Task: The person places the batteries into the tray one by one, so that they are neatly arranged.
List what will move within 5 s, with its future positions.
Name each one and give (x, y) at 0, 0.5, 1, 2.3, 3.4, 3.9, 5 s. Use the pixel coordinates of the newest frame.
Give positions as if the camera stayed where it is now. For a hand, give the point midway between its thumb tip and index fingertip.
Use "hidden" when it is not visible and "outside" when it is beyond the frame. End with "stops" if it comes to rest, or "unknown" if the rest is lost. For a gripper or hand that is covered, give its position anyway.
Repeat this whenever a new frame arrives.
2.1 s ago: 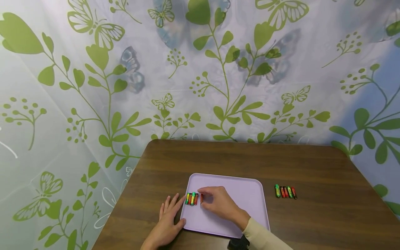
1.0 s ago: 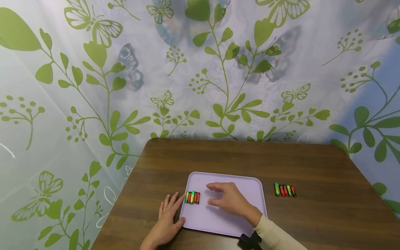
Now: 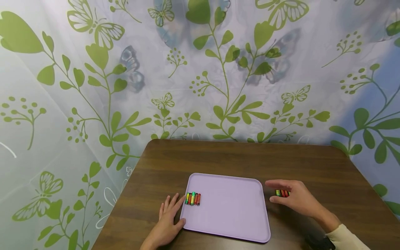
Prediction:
red and black battery: (294, 192) (294, 192) (294, 192) (255, 189) (207, 195) (201, 199) (203, 204)
right hand: (271, 193) (291, 189) (294, 191) (257, 189) (209, 196) (202, 199) (215, 194)

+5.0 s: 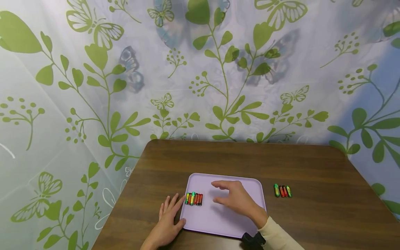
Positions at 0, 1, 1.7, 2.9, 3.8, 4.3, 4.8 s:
slim green and yellow battery: (289, 191) (289, 191) (289, 191) (298, 196) (257, 194) (228, 194) (212, 198)
left hand: (189, 211) (189, 210) (188, 210) (194, 222) (192, 217) (191, 211) (191, 211)
right hand: (216, 193) (267, 189) (290, 190) (298, 194) (258, 194) (230, 194) (214, 198)

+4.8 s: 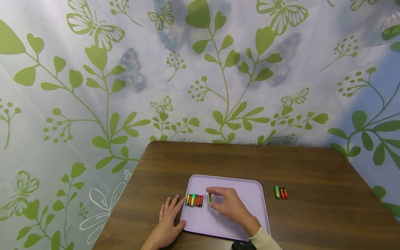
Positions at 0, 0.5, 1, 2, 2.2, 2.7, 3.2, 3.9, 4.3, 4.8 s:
red and black battery: (286, 193) (286, 193) (286, 193) (286, 193) (286, 193) (286, 193) (286, 193) (286, 194) (285, 194) (266, 194)
right hand: (211, 199) (205, 201) (207, 201) (247, 192) (257, 191) (280, 192) (287, 192) (287, 193) (286, 193) (267, 194)

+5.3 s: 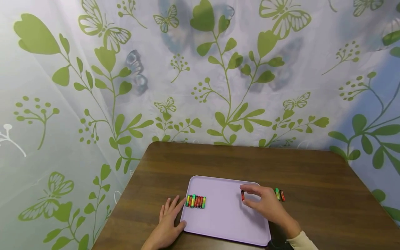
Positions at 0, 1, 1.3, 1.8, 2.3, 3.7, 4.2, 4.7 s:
red and black battery: (243, 196) (208, 202) stops
right hand: (245, 196) (211, 203) (208, 204) (213, 201) (231, 198) (285, 194) (284, 196) (281, 196)

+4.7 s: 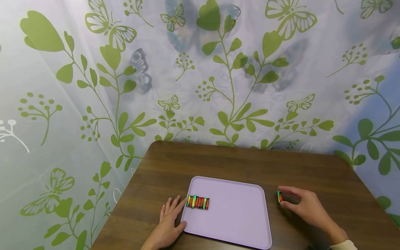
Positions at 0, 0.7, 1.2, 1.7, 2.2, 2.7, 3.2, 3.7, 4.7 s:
orange-red and black battery: (281, 198) (250, 197) (228, 200) (214, 205) (212, 204) (213, 200) stops
right hand: (283, 197) (252, 198) (231, 201) (216, 205) (213, 205) (219, 201) (229, 197) (252, 192) (282, 191)

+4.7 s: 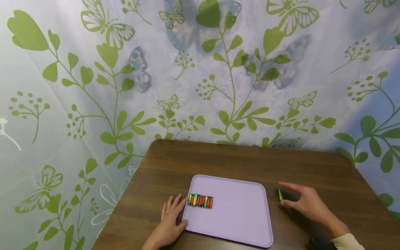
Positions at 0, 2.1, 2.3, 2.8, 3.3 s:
thick green and yellow battery: (281, 195) (239, 195) (231, 196) (216, 200) (213, 201)
right hand: (282, 194) (242, 196) (234, 197) (221, 200) (215, 202)

